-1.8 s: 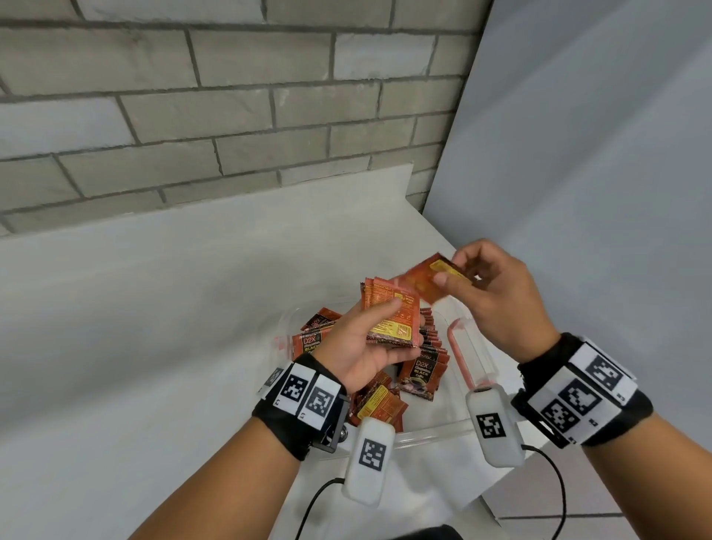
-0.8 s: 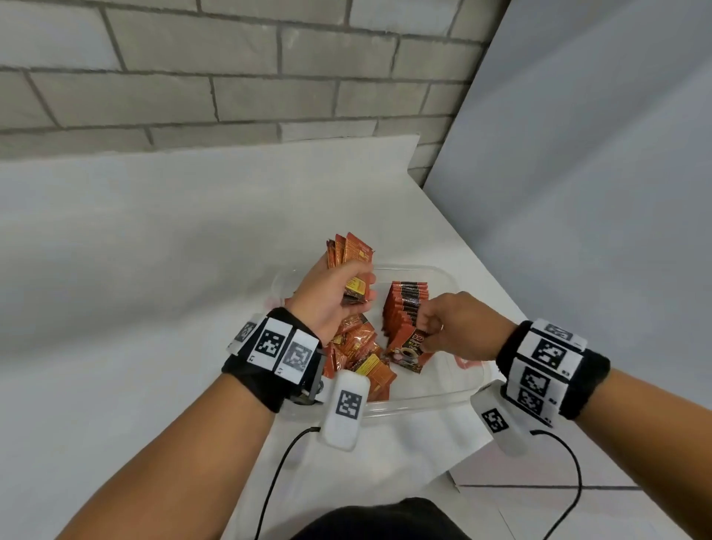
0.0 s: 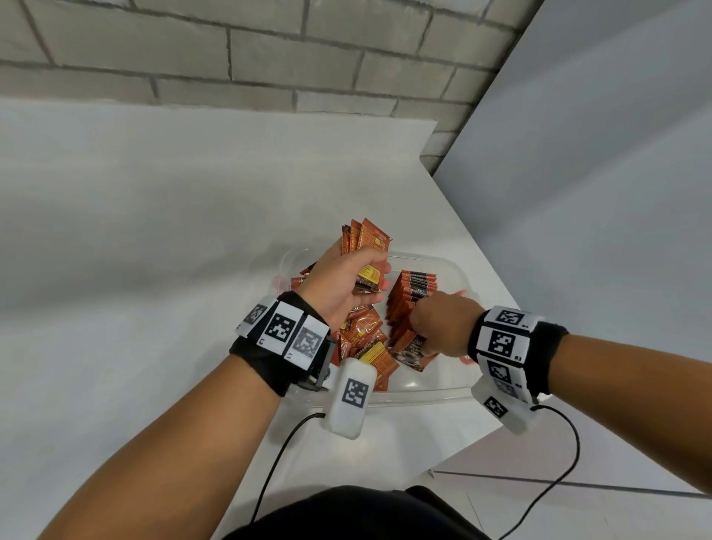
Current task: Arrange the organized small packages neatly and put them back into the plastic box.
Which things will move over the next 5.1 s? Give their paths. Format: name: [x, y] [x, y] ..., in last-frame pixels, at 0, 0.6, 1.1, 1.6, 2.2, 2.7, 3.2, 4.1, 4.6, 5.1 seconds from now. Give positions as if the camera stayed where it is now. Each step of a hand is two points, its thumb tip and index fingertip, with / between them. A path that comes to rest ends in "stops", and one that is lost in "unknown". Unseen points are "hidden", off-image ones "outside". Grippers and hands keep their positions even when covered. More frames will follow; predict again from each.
stack of orange coffee sachets: [366, 254] [366, 253] [372, 258] [390, 267] [393, 266] [387, 259] [370, 257] [373, 259] [374, 260] [385, 270]
orange coffee sachet: hidden hidden hidden [441, 265] [437, 287] [433, 269] [436, 315] [416, 341] [418, 343] [431, 345]
left hand: [387, 249]/[388, 245] [386, 250]/[386, 245] [383, 247]/[390, 250] [413, 252]/[420, 252] [419, 289]/[426, 258] [416, 283]/[420, 256] [401, 255]/[393, 244] [400, 258]/[397, 249] [401, 257]/[396, 248] [400, 266]/[404, 245]
right hand: [422, 345]/[426, 338] [426, 337]/[426, 319] [433, 309]/[440, 298] [434, 264]/[449, 253] [433, 277]/[436, 242] [430, 266]/[441, 248] [440, 309]/[429, 292] [435, 334]/[435, 333] [424, 342]/[430, 328] [433, 258]/[438, 245]

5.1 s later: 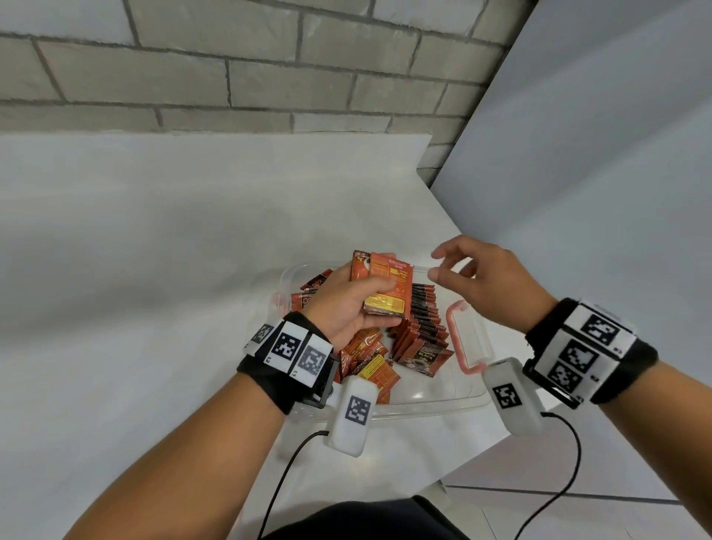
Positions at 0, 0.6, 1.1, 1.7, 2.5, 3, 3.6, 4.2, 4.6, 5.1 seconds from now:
stack of orange coffee sachets: [382, 284] [366, 275] [364, 273] [371, 275] [369, 280] [369, 281] [372, 285] [372, 280] [370, 278] [363, 278]
orange coffee sachet: hidden [399, 283] [399, 280] [411, 296] [418, 360] [419, 360] [428, 361] stops
orange coffee sachet: hidden hidden hidden hidden hidden hidden [382, 295] [407, 296] [415, 286] [444, 275]
left hand: [396, 279]/[399, 259] [395, 282]/[399, 265] [399, 283]/[399, 261] [396, 295]/[399, 269] [392, 273]/[388, 266] [392, 274]/[389, 268] [387, 278]/[392, 270] [397, 294]/[401, 275] [397, 286]/[400, 270] [381, 266]/[382, 268]
right hand: [428, 270]/[432, 258] [393, 331]/[396, 309] [400, 294]/[410, 275] [416, 282]/[410, 256] [438, 358]/[433, 354] [438, 349]/[438, 348] [416, 298]/[422, 282] [408, 275]/[402, 252] [411, 287]/[411, 269] [459, 276]/[462, 276]

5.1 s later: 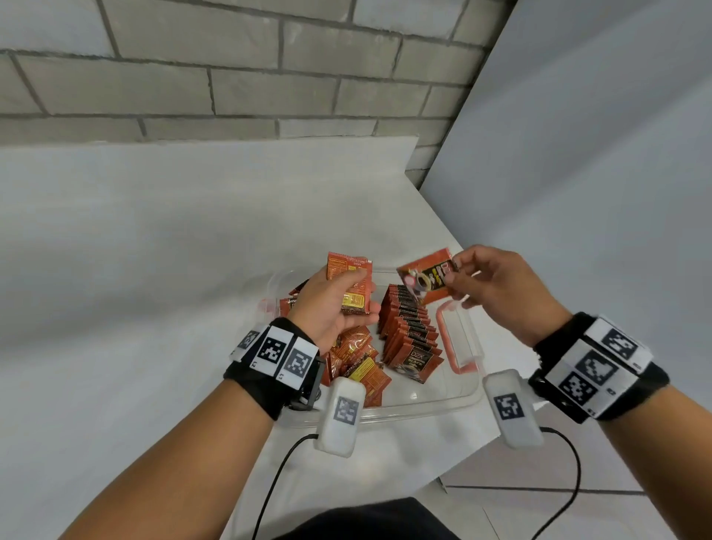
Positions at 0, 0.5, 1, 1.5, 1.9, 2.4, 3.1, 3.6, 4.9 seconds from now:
stack of orange coffee sachets: [349, 282] [353, 284] [354, 283] [354, 283] [366, 295] [358, 284] stops
orange coffee sachet: [428, 276] [412, 366] [410, 366] [411, 366] [416, 367] [416, 367] [416, 367] [416, 367] hidden
orange coffee sachet: hidden hidden hidden hidden [384, 299] [393, 283] [398, 290] [419, 318] [411, 370]
left hand: [367, 269]/[369, 270] [370, 272]/[372, 270] [370, 271]/[372, 270] [370, 271]/[373, 271] [388, 291]/[389, 279] [379, 283]/[383, 274] [383, 285]/[386, 275] [370, 273]/[369, 269] [371, 274]/[372, 270]
right hand: [444, 276]/[448, 276] [430, 358]/[427, 358] [429, 347]/[427, 352] [418, 359]/[427, 346] [396, 282]/[399, 257] [381, 318]/[381, 300] [401, 275]/[382, 257] [429, 312]/[422, 309] [419, 362]/[424, 349]

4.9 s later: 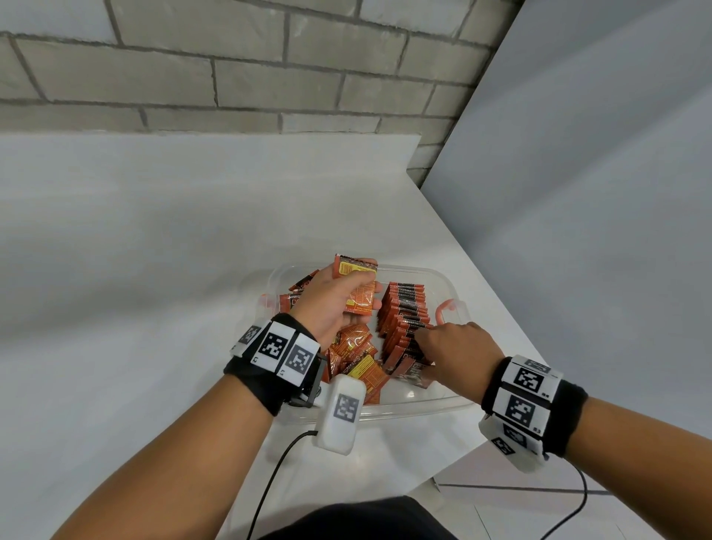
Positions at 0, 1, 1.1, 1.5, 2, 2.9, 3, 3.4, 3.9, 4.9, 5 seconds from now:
orange coffee sachet: [411, 369] [425, 374] [425, 374] [425, 374] hidden hidden hidden hidden hidden hidden hidden
orange coffee sachet: hidden [401, 283] [402, 288] [428, 309] [419, 371] [412, 374] stops
left hand: [373, 271]/[374, 267] [380, 258]/[386, 276] [392, 280]/[398, 278] [423, 290]/[421, 294] [417, 281]/[422, 297] [419, 282]/[432, 302] [418, 285]/[431, 303] [419, 283]/[432, 303] [419, 287]/[431, 305] [275, 302]/[262, 281] [282, 324]/[266, 286]
right hand: [418, 361]/[424, 348] [402, 291]/[414, 287] [396, 316]/[404, 304] [445, 307]/[440, 300] [440, 367]/[429, 365] [431, 364]/[427, 356] [427, 368]/[428, 357] [429, 348]/[435, 328] [438, 342]/[439, 320] [372, 372]/[370, 343] [372, 374]/[372, 350]

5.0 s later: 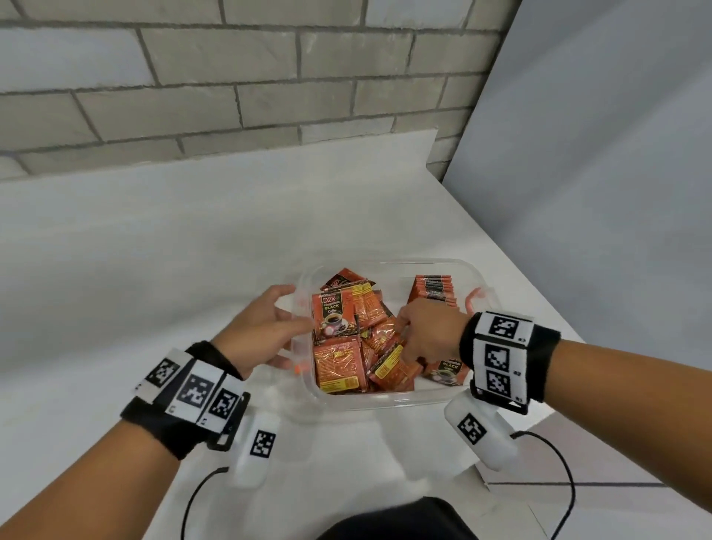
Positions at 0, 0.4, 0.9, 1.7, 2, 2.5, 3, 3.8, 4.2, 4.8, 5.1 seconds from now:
bunch of orange coffee sachets: [388, 359] [386, 358] [355, 341] [351, 356] [392, 314] [429, 300] [430, 293] [432, 282] [420, 263] [415, 275] [425, 273]
left hand: [315, 320]/[298, 287] [314, 325]/[301, 286] [315, 323]/[302, 285] [314, 325]/[298, 286] [358, 279]/[323, 246] [441, 294]/[443, 294] [437, 294]/[438, 262] [429, 270]/[430, 268] [429, 250]/[442, 245] [433, 266]/[435, 257] [443, 265]/[448, 252]
right hand: [405, 364]/[403, 341] [396, 381]/[388, 350] [351, 355]/[349, 327] [348, 372]/[340, 335] [402, 323]/[393, 314] [441, 301]/[446, 238] [449, 288]/[449, 271] [446, 276]/[438, 262] [415, 263]/[410, 228] [402, 315]/[391, 218] [412, 304]/[407, 215]

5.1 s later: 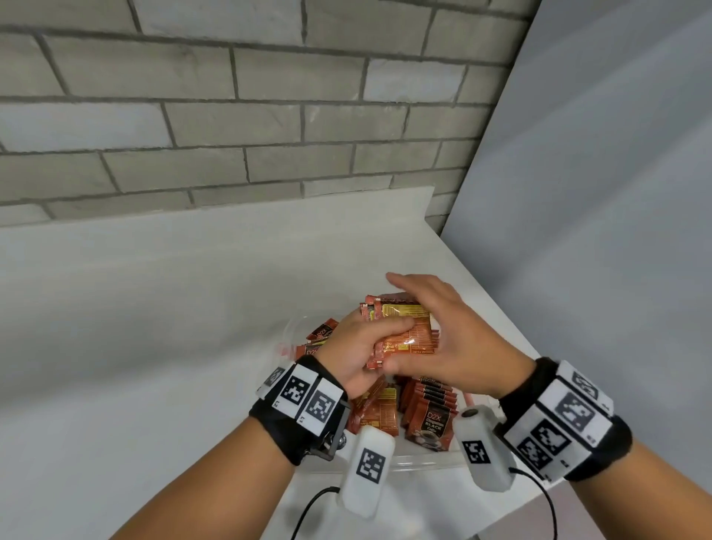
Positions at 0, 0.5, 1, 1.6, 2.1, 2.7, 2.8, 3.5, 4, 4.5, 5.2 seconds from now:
bunch of orange coffee sachets: [397, 331] [384, 334] [388, 327] [369, 330] [373, 332] [371, 333] [370, 333] [388, 345] [371, 339] [373, 335] [368, 332]
orange coffee sachet: hidden [425, 302] [422, 325] [442, 430] [428, 433] [426, 428] [425, 429] [433, 434] [433, 434] [433, 434] hidden
orange coffee sachet: hidden hidden hidden hidden hidden hidden hidden hidden [405, 342] [408, 337] [432, 437]
left hand: [417, 324]/[423, 310] [385, 285]/[409, 303] [415, 326]/[415, 300] [391, 308]/[390, 301] [392, 312]/[393, 305] [390, 311]/[392, 305] [388, 311]/[391, 305] [391, 330]/[397, 313] [396, 316]/[406, 311] [396, 338]/[404, 310] [393, 319]/[390, 313]
right hand: [381, 362]/[383, 273] [435, 314]/[444, 307] [428, 315]/[417, 277] [445, 417]/[442, 416] [442, 419]/[449, 415] [447, 406]/[446, 412] [450, 406]/[447, 412] [417, 367]/[426, 355] [410, 334]/[405, 310] [413, 327]/[408, 293] [444, 438]/[440, 429]

